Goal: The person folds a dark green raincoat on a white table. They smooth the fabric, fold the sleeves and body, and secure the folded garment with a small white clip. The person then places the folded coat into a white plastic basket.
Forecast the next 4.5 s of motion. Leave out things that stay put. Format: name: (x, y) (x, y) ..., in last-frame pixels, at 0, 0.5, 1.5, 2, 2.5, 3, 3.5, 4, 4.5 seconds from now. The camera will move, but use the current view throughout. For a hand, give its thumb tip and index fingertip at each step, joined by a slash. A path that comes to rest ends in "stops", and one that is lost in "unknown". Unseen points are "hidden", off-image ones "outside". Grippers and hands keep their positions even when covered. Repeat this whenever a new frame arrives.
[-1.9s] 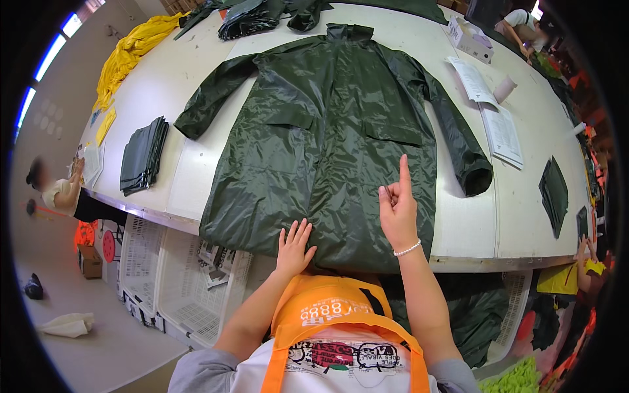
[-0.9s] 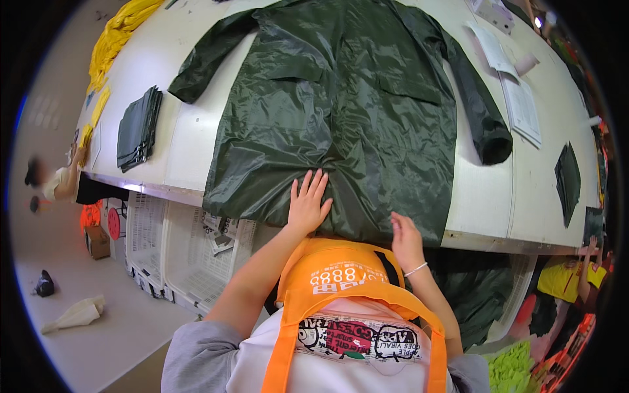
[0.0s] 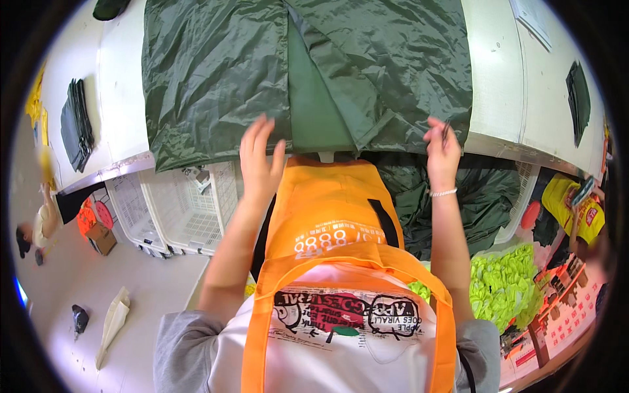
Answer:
dark green raincoat: (310, 69) (294, 65) (310, 42) (304, 38) (310, 37) (297, 36) (283, 52) (273, 56) (285, 28)
small pink thread snips: (443, 134) (389, 145) (408, 111) (404, 96) (428, 114) (410, 95) (329, 142) (301, 147) (366, 55)
left hand: (280, 142)/(272, 123) (288, 143)/(296, 154) (374, 72)/(369, 65) (371, 78)/(368, 69) (388, 89)/(386, 86) (371, 87)/(365, 81) (285, 136)/(289, 142) (277, 136)/(279, 142) (298, 201)/(294, 194)
right hand: (435, 128)/(429, 121) (377, 139)/(382, 129) (392, 100)/(405, 92) (387, 85)/(396, 82) (408, 100)/(419, 96) (390, 90)/(396, 82) (320, 140)/(327, 129) (297, 144)/(302, 133) (360, 56)/(374, 44)

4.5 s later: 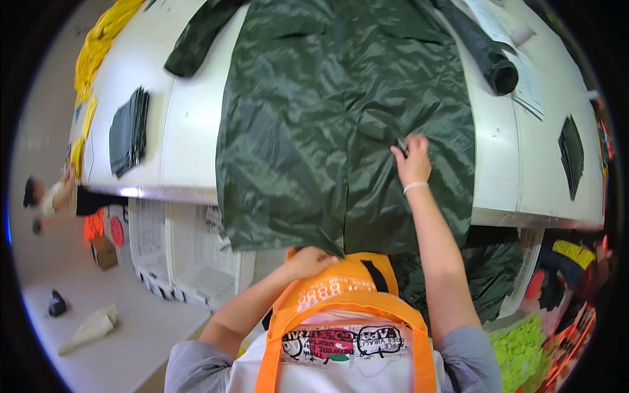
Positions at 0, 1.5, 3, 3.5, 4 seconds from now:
dark green raincoat: (346, 118) (327, 109) (228, 107) (277, 108) (282, 117)
small pink thread snips: (402, 147) (526, 121) stops
left hand: (336, 260)/(332, 256) (420, 94)/(413, 91) (164, 218)/(173, 212) (169, 135)/(150, 151) (175, 211)/(173, 221)
right hand: (397, 148)/(407, 139) (430, 143)/(416, 137) outside (351, 75)/(355, 53) (369, 153)/(373, 124)

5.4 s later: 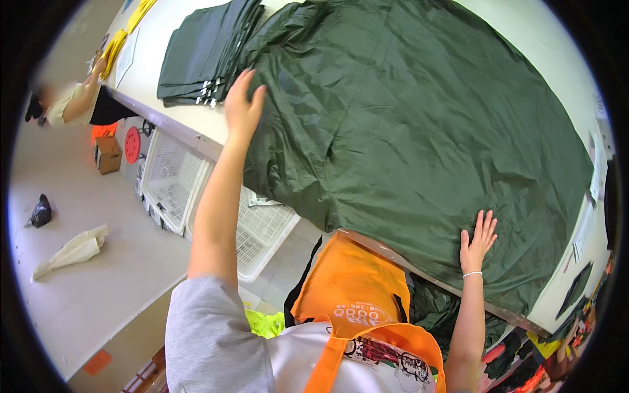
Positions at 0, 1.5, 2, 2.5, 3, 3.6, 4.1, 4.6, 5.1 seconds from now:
dark green raincoat: (413, 138) (471, 156) (433, 144) (420, 141) (418, 137) (463, 163) (451, 146) (451, 146) (441, 148)
left hand: (263, 88)/(254, 72) (228, 49)/(253, 55) (254, 135)/(245, 128) (274, 123)/(253, 119) (275, 125)/(257, 120) (414, 153)/(424, 120) (385, 139)/(392, 102) (391, 151)/(395, 114) outside
right hand: (467, 230)/(483, 212) (578, 257)/(569, 259) (511, 256)/(523, 242) (345, 237)/(352, 227) (521, 194)/(524, 206) (538, 241)/(528, 247) (541, 220)/(530, 233) (503, 220)/(515, 196) (559, 149)/(556, 123)

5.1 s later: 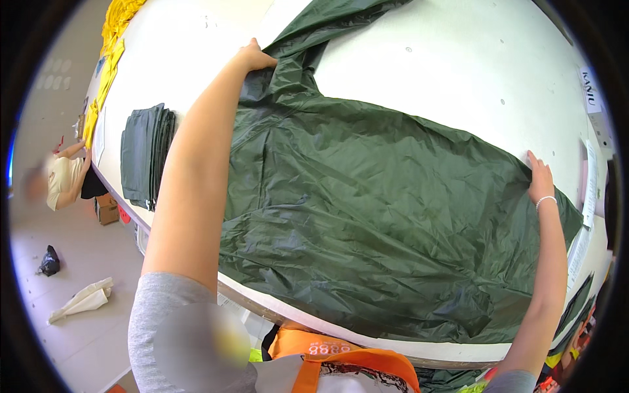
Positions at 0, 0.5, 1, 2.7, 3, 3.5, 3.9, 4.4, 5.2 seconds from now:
dark green raincoat: (378, 216) (382, 281) (416, 282) (508, 346) (505, 322) (502, 319) (490, 310) (484, 308) (465, 297)
small pink thread snips: (555, 298) (555, 298) (555, 298) (538, 317) (537, 318) (532, 324) (529, 317) (533, 315) (532, 323)
left hand: (277, 60)/(255, 47) (136, 181)/(132, 169) (193, 231)/(189, 225) (527, 324)/(536, 316) (529, 325)/(535, 317) (530, 312)/(528, 308) stops
right hand: (536, 184)/(532, 151) (549, 317)/(556, 302) (487, 338)/(496, 327) (537, 315)/(533, 315) (536, 317)/(533, 317) (529, 321)/(531, 318) (528, 315)/(530, 315) (529, 315)/(529, 313) (529, 324)/(530, 323)

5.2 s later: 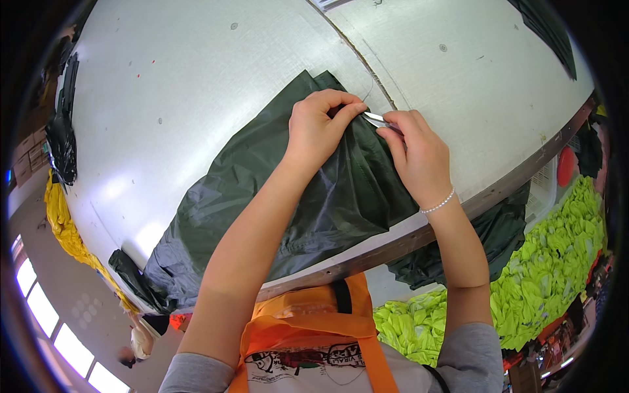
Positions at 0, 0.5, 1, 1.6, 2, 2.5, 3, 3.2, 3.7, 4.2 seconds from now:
dark green raincoat: (270, 196) (273, 198) (194, 243) (194, 243) (194, 243) (194, 243) (194, 243) (190, 257) (168, 287) (168, 287)
small pink thread snips: (380, 122) (380, 121) (390, 137) (200, 273) (174, 293) (173, 286) (166, 288) stops
left hand: (355, 107)/(353, 104) (359, 106)/(355, 105) (254, 301)/(250, 304) (206, 320)/(205, 320) (173, 300)/(162, 297) (174, 298)/(168, 295) (169, 291)/(169, 290) (168, 291)/(168, 289) (172, 308)/(171, 308) (184, 313)/(181, 313)
right hand: (383, 130)/(391, 122) (381, 127)/(391, 121) (373, 142)/(380, 121) (182, 280)/(181, 276) (176, 296)/(172, 293) (175, 288)/(176, 288) (167, 292)/(168, 288) stops

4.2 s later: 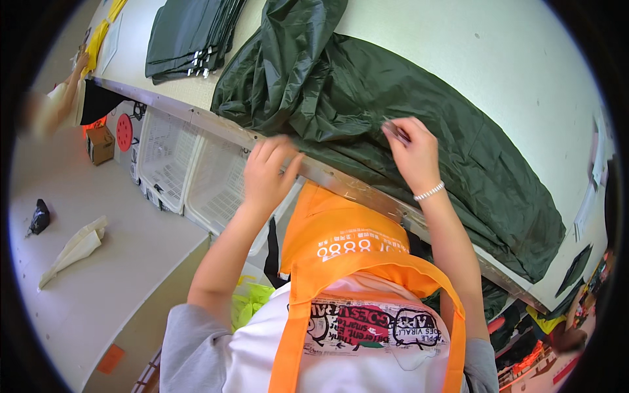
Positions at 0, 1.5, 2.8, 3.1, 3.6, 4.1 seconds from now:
dark green raincoat: (403, 128) (405, 133) (409, 131) (410, 131) (414, 157) (414, 157)
small pink thread snips: (397, 133) (365, 138) (357, 138) (358, 137) (389, 154) hidden
left hand: (299, 162)/(293, 157) (337, 131)/(337, 127) (337, 130)/(338, 127) (338, 129)/(339, 125) (301, 203)/(299, 202) (432, 198)/(442, 178)
right hand: (382, 131)/(390, 125) (363, 145)/(372, 137) (358, 145)/(367, 141) (356, 143)/(365, 140) (389, 161)/(396, 149) (562, 230)/(564, 229)

